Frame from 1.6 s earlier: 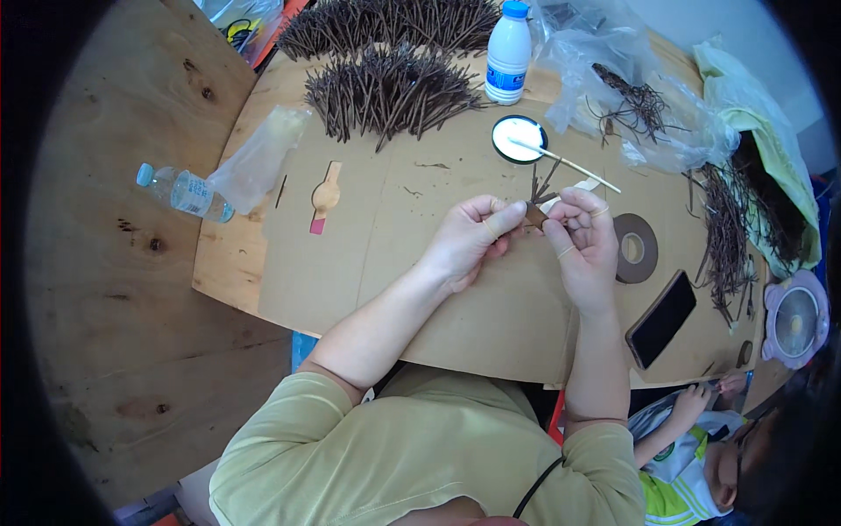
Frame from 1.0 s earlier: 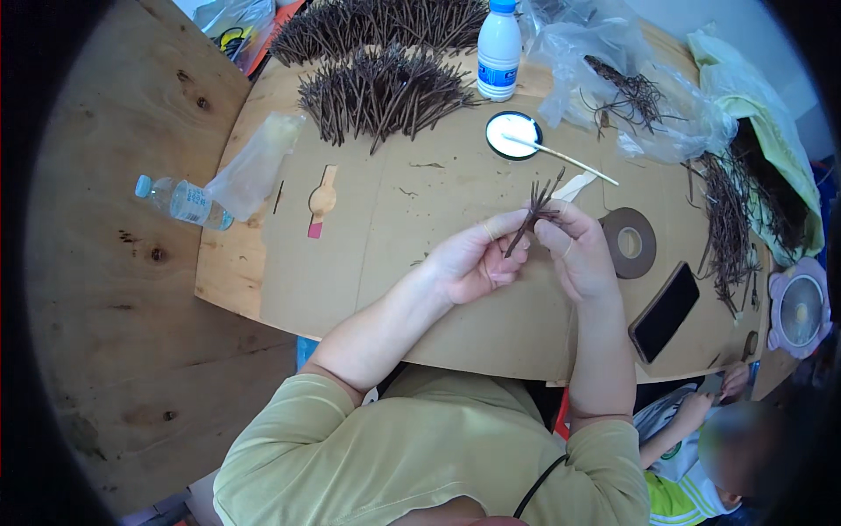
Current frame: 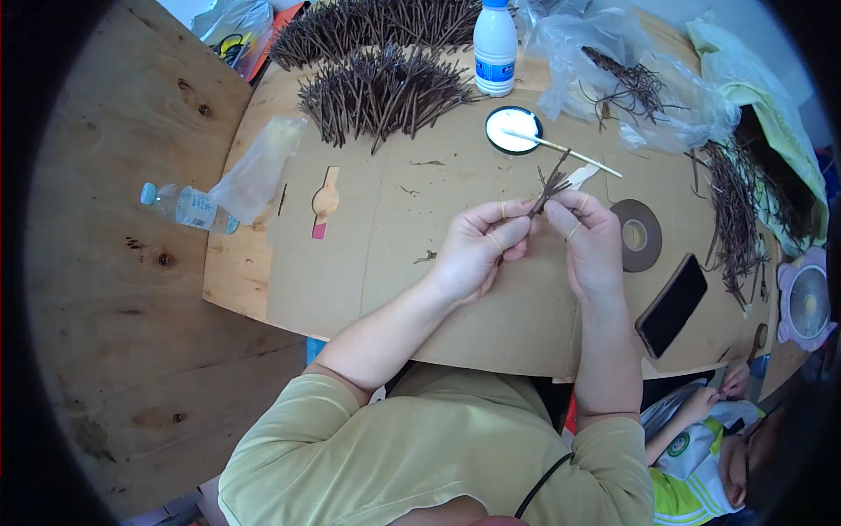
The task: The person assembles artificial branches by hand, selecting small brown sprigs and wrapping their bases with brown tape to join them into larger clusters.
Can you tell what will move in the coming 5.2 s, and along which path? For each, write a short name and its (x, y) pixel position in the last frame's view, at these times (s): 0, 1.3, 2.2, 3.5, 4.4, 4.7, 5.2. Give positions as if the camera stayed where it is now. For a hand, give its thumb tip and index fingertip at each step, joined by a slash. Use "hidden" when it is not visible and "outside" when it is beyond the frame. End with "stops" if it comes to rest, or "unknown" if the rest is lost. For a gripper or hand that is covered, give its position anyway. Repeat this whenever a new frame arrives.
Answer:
brown branched twig cluster: (536, 210) (508, 236) (248, 241) (504, 244) (506, 249) (507, 243) (505, 236)
roll of brown tape: (635, 235) (635, 235) (679, 191) (698, 203) stops
left hand: (522, 223)/(532, 205) (515, 219)/(510, 198) (224, 183)/(256, 161) (511, 222)/(525, 202) (515, 223)/(512, 192) (514, 222)/(515, 178) (512, 226)/(511, 187)
right hand: (554, 208)/(550, 196) (523, 240)/(525, 236) (683, 183)/(696, 177) (518, 259)/(521, 245) (517, 250)/(514, 255) (515, 253)/(506, 253) (506, 248)/(507, 250)

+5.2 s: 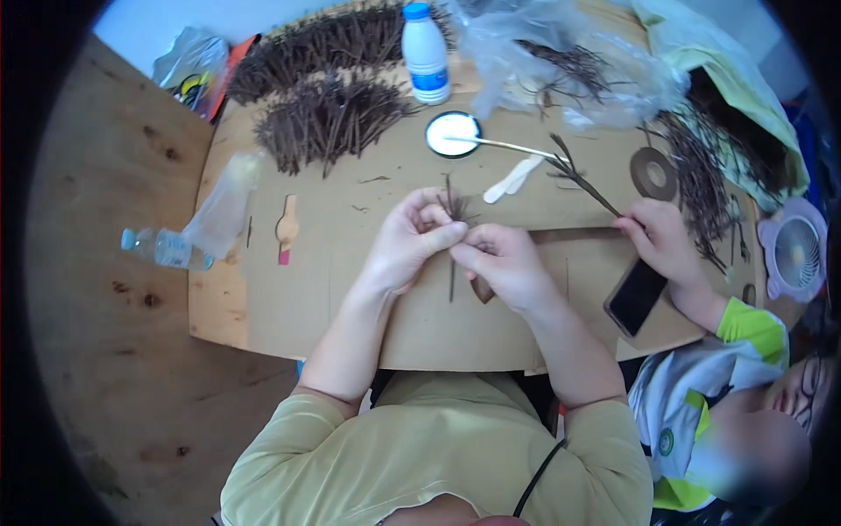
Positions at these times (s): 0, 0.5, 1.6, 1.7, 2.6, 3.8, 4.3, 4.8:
brown branched twig cluster: (453, 239) (459, 241) (448, 237) (448, 236) (454, 236) (456, 248) (462, 235) (478, 265)
left hand: (457, 228)/(454, 191) (456, 223)/(463, 188) (452, 224)/(456, 207) (449, 221)/(456, 202) (444, 221)/(465, 184) (458, 240)/(459, 208) (467, 242)/(467, 229) (474, 276)/(472, 262)
right hand: (455, 250)/(458, 252) (461, 251)/(460, 254) (464, 260)/(461, 254) (464, 257)/(463, 249) (462, 256)/(462, 249) (470, 265)/(465, 263) (464, 265)/(468, 269) (487, 293)/(488, 285)

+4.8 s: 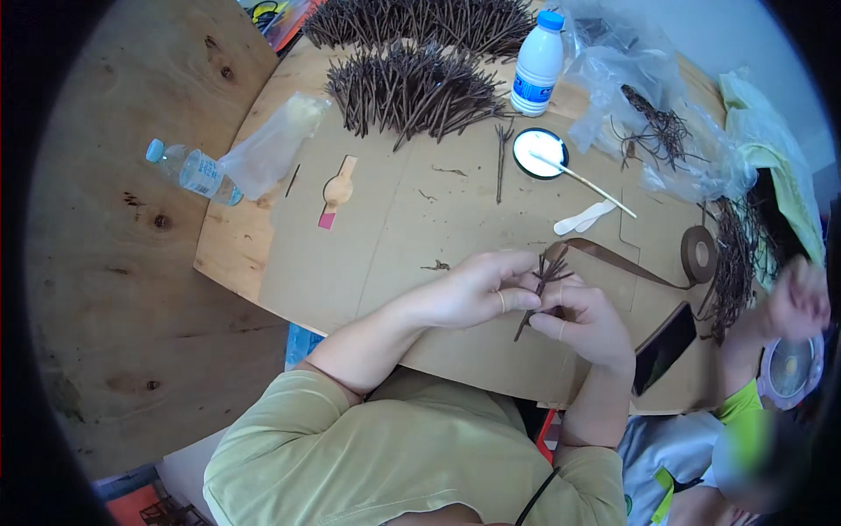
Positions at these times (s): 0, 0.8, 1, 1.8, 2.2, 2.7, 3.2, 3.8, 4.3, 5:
brown branched twig cluster: (537, 293) (534, 254) (507, 230) (527, 241) (523, 242) (532, 241) (534, 240) (529, 240) (525, 238) (527, 232)
left hand: (532, 303)/(534, 289) (539, 263)/(520, 268) (513, 231)/(500, 239) (525, 253)/(520, 255) (526, 246)/(533, 252) (531, 253)/(533, 240) (530, 247)/(543, 233) (531, 249)/(547, 224) (526, 251)/(533, 222) (529, 257)/(542, 235)
right hand: (536, 321)/(539, 314) (549, 298)/(554, 287) (565, 290)/(572, 270) (530, 282)/(530, 285) (529, 282)/(525, 287) (531, 284)/(526, 285) (532, 283)/(524, 281) (529, 286)/(520, 286) stops

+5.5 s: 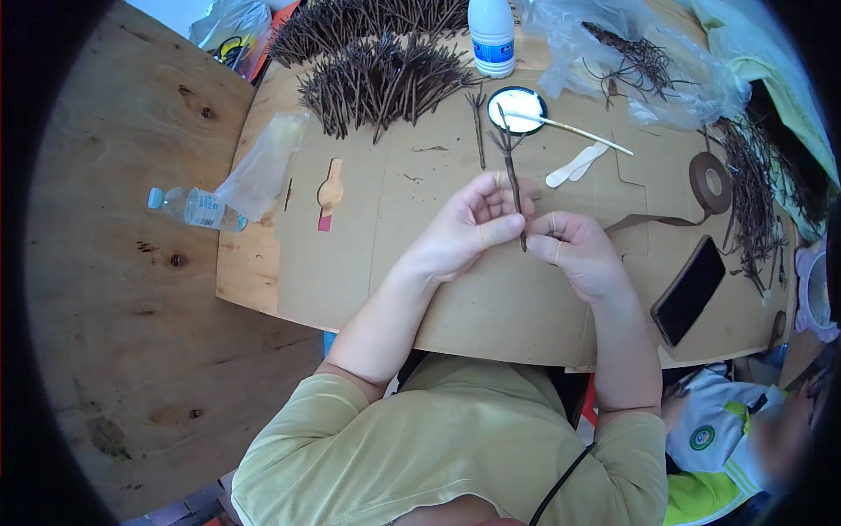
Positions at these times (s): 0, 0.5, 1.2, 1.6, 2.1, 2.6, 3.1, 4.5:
brown branched twig cluster: (514, 184) (503, 188) (494, 180) (483, 185) (483, 257) (462, 263) (425, 332) (431, 378)
left hand: (520, 217)/(526, 184) (510, 215)/(522, 185) (508, 213)/(508, 184) (506, 207)/(501, 183) (509, 228)/(529, 207) (483, 229)/(497, 218) (435, 305)/(474, 303) (450, 360)/(473, 358)
right hand: (530, 242)/(526, 242) (537, 250)/(522, 246) (535, 244)/(523, 239) (539, 236)/(526, 220) (553, 238)/(549, 226) (574, 213)/(575, 184) (640, 175)/(663, 164) (518, 289)/(511, 286)

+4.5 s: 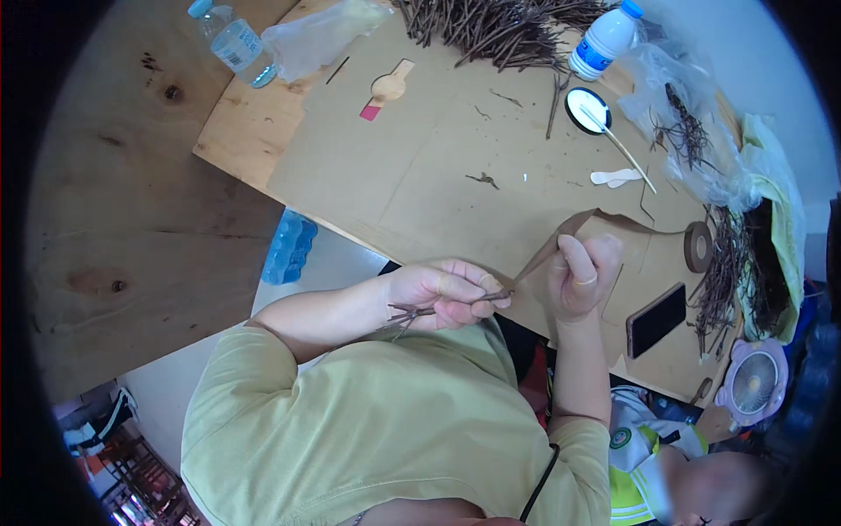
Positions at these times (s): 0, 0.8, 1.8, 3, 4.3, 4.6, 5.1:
brown branched twig cluster: (447, 306) (460, 307) (447, 292) (433, 298) (429, 307) (427, 311) (437, 316)
left hand: (475, 292)/(500, 297) (494, 282)/(504, 277) (474, 259)/(494, 260) (456, 292)/(473, 287) (466, 302)/(481, 281) (467, 303)/(478, 287) (475, 314)/(485, 309)
right hand: (556, 249)/(565, 240) (524, 277)/(544, 239) (519, 282)/(541, 258) (504, 256)/(492, 271) (509, 285)/(501, 279) (521, 291)/(512, 286) (513, 290)/(514, 289)

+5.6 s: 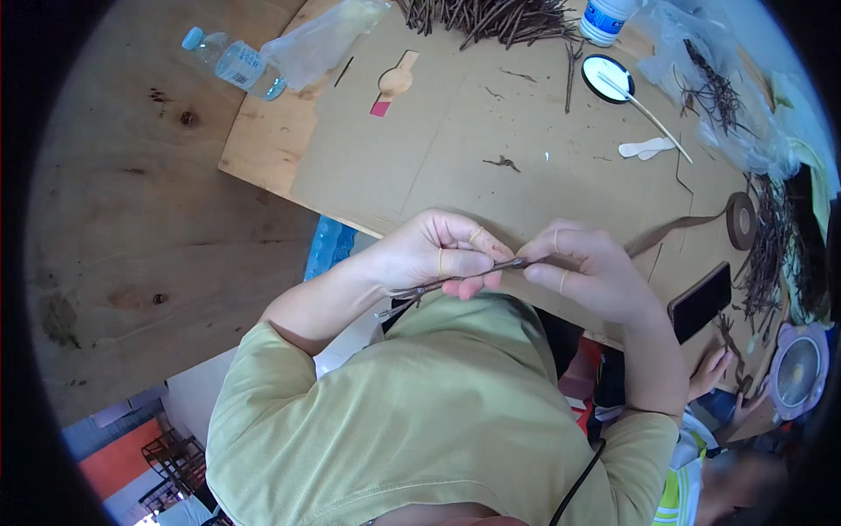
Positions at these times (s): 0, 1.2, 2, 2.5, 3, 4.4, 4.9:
brown branched twig cluster: (449, 280) (470, 282) (484, 269) (496, 278) (510, 266) (541, 177) (538, 180)
wooden glue applicator stick: (649, 116) (649, 116) (649, 116) (649, 116) (649, 116) (634, 119) (630, 125)
left hand: (488, 264)/(506, 258) (506, 257)/(524, 246) (517, 264)/(527, 237) (533, 254)/(545, 227) (539, 242)/(551, 227) (565, 133)/(575, 138) (565, 135)/(573, 138)
right hand: (536, 273)/(529, 260) (542, 258)/(532, 255) (550, 251)/(537, 245) (563, 243)/(552, 239) (566, 236)/(558, 241) (642, 127)/(642, 120) (641, 134)/(639, 126)

